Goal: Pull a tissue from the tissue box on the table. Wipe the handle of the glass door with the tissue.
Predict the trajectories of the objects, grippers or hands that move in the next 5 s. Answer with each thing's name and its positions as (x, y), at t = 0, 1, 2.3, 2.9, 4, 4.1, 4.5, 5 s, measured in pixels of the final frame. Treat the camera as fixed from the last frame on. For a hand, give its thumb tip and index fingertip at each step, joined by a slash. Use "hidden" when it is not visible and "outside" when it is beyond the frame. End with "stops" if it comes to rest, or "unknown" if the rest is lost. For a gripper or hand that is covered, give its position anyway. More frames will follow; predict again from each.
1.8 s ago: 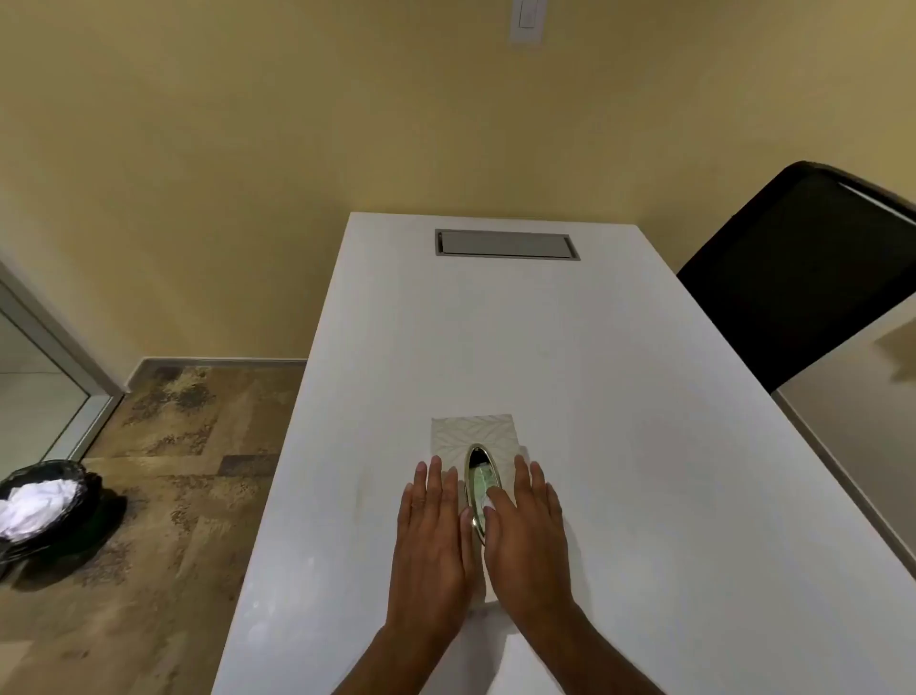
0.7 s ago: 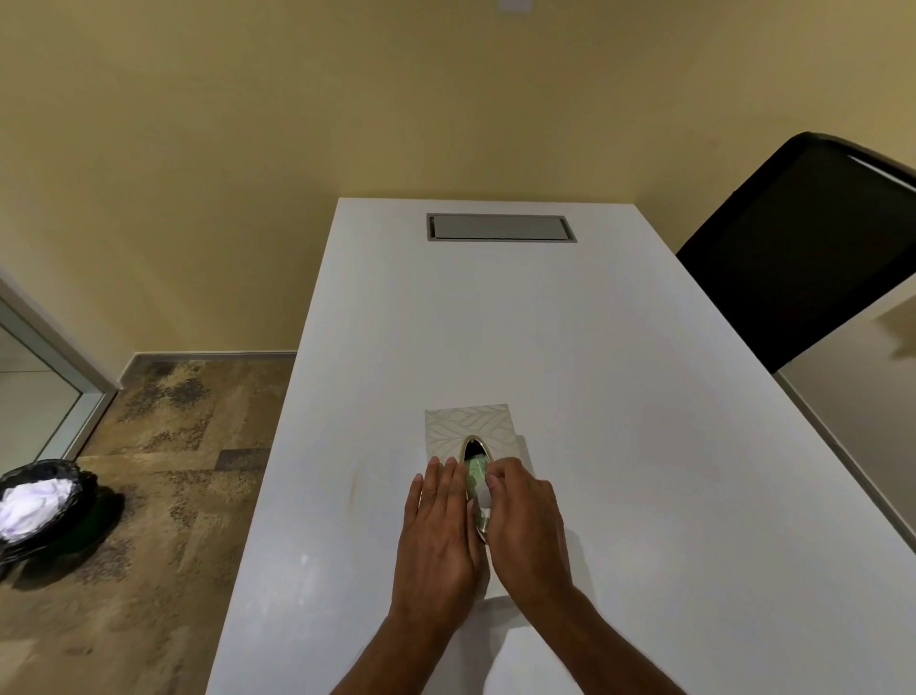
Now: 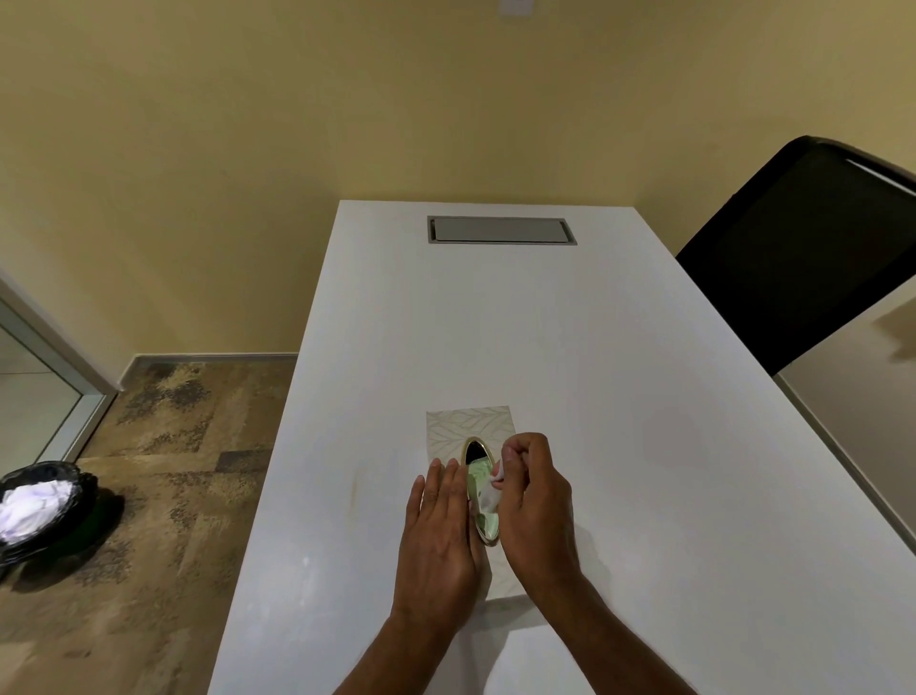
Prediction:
white tissue: (491, 492) (513, 472) hidden hidden hidden hidden hidden hidden
left hand: (469, 513)/(462, 467) (471, 505)/(460, 449) unknown
right hand: (510, 449)/(503, 459) (540, 476)/(515, 442) unknown

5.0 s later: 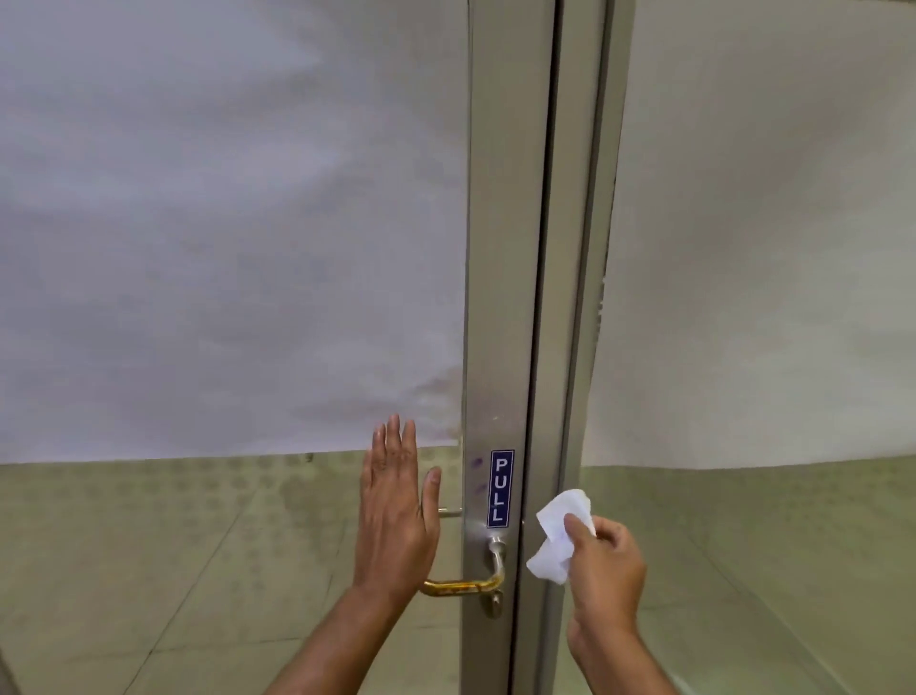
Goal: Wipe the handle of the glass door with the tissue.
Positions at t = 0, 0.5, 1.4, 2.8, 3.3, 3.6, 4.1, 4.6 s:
white tissue: (560, 533) (522, 461) (486, 463) (490, 492) (496, 492) (487, 471) (486, 486) (476, 478)
left hand: (431, 473)/(405, 422) (428, 448)/(410, 401) (426, 425)/(407, 385) stops
right hand: (574, 520)/(580, 520) (502, 481)/(502, 475) (477, 484)/(474, 462) (489, 522)/(469, 488) (492, 528)/(479, 486) (480, 499)/(474, 464) (491, 514)/(478, 479) (482, 495)/(478, 477)

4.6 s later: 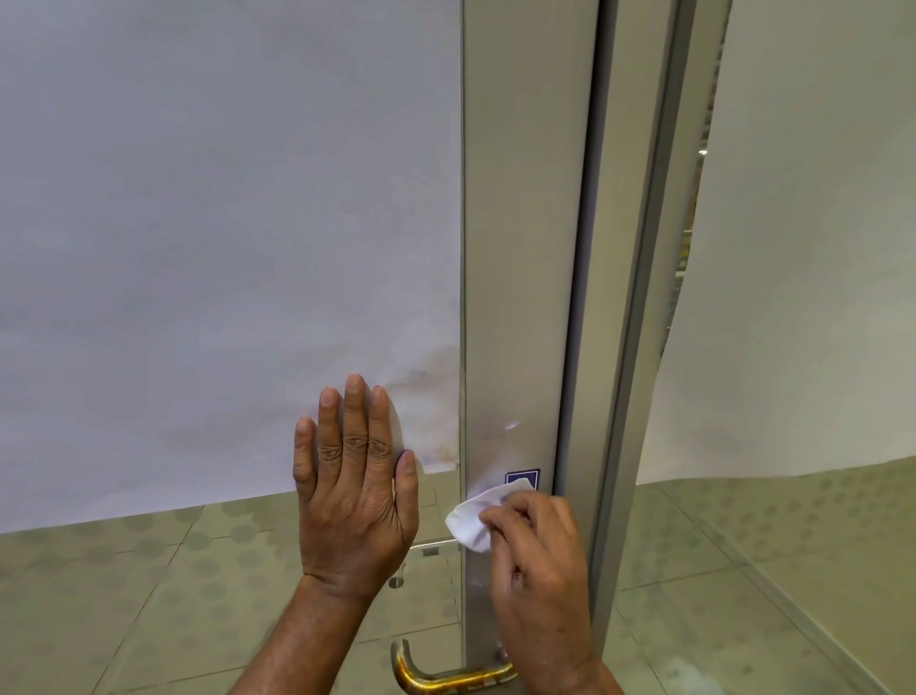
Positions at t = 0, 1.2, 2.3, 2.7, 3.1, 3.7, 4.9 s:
white tissue: (484, 513) (493, 526) (507, 485) (510, 490) (514, 473) (507, 488) (491, 541)
right hand: (493, 538)/(487, 514) (499, 583)/(460, 529) (507, 542)/(476, 495) (511, 559)/(487, 485) (510, 512)/(496, 465) (475, 536)/(485, 481) (501, 607)/(467, 551)

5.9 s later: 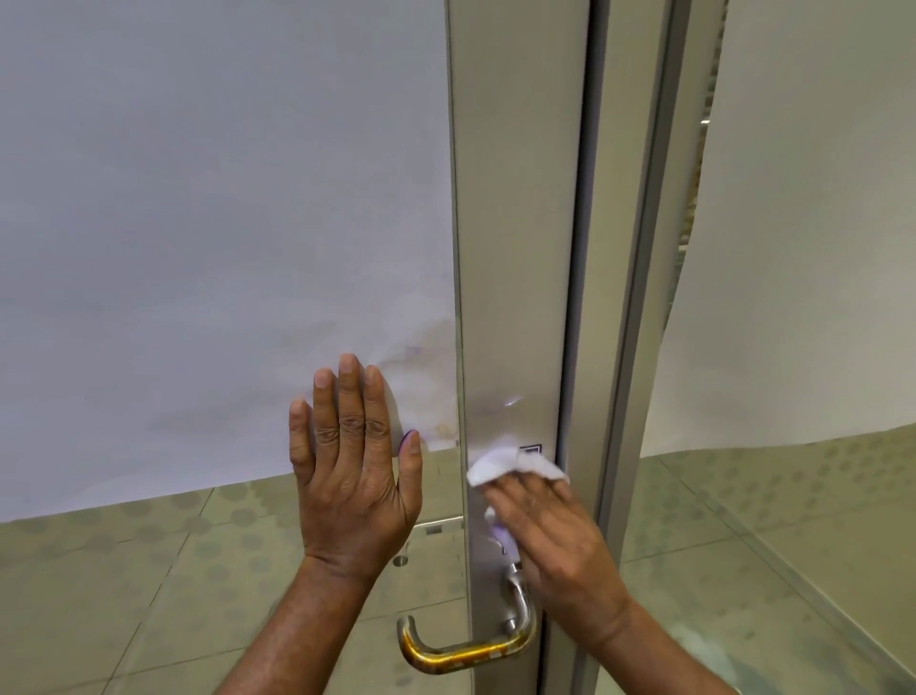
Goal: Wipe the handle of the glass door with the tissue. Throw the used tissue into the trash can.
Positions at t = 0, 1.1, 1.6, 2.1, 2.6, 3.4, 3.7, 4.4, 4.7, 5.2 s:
white tissue: (511, 473) (534, 632) (493, 635) (443, 638) (436, 614) (522, 636) (570, 642) outside outside hidden
left hand: (403, 425)/(361, 366) (401, 428)/(358, 369) (402, 429)/(358, 371) (402, 428)/(359, 369) (403, 429)/(360, 370) (377, 469)/(353, 392) (373, 579)/(367, 490) outside outside outside
right hand: (496, 523)/(488, 475) (528, 630)/(495, 607) unknown

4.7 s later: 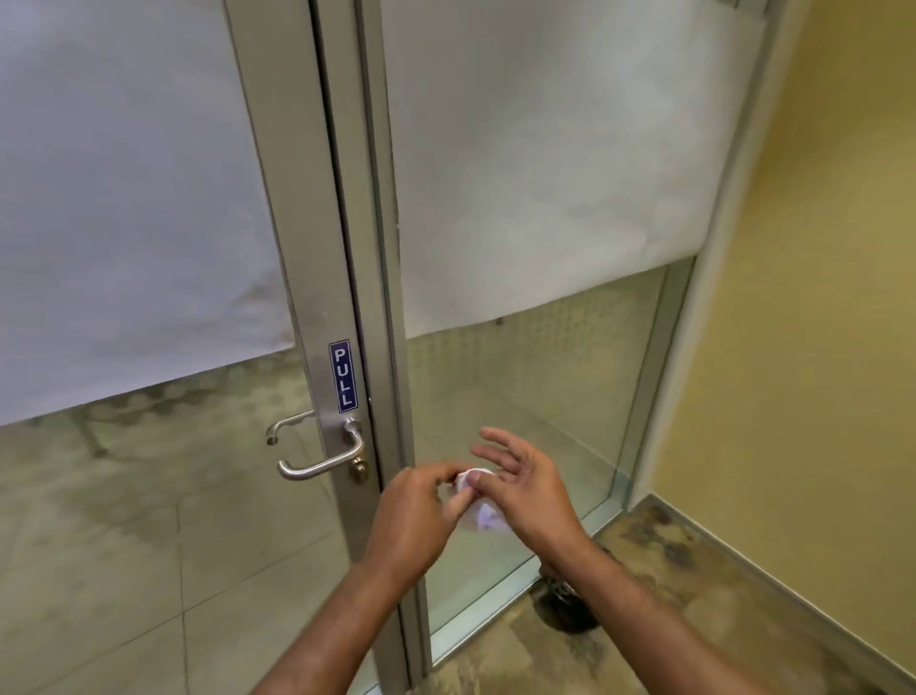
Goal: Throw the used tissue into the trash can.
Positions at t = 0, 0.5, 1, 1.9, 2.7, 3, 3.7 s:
white tissue: (484, 500) (644, 499) (682, 497) (633, 509) (604, 561) (597, 567) (592, 569)
left hand: (477, 480)/(480, 469) (632, 479)/(624, 491) (664, 474)/(670, 482) (619, 511)/(621, 505) (592, 557)/(594, 553) (586, 563)/(588, 559) (583, 566)/(581, 556)
right hand: (471, 476)/(480, 432) (655, 487)/(653, 482) (698, 486)/(694, 483) (650, 506)/(648, 499) (617, 562)/(615, 559) (610, 564)/(607, 562) (608, 568)/(608, 563)

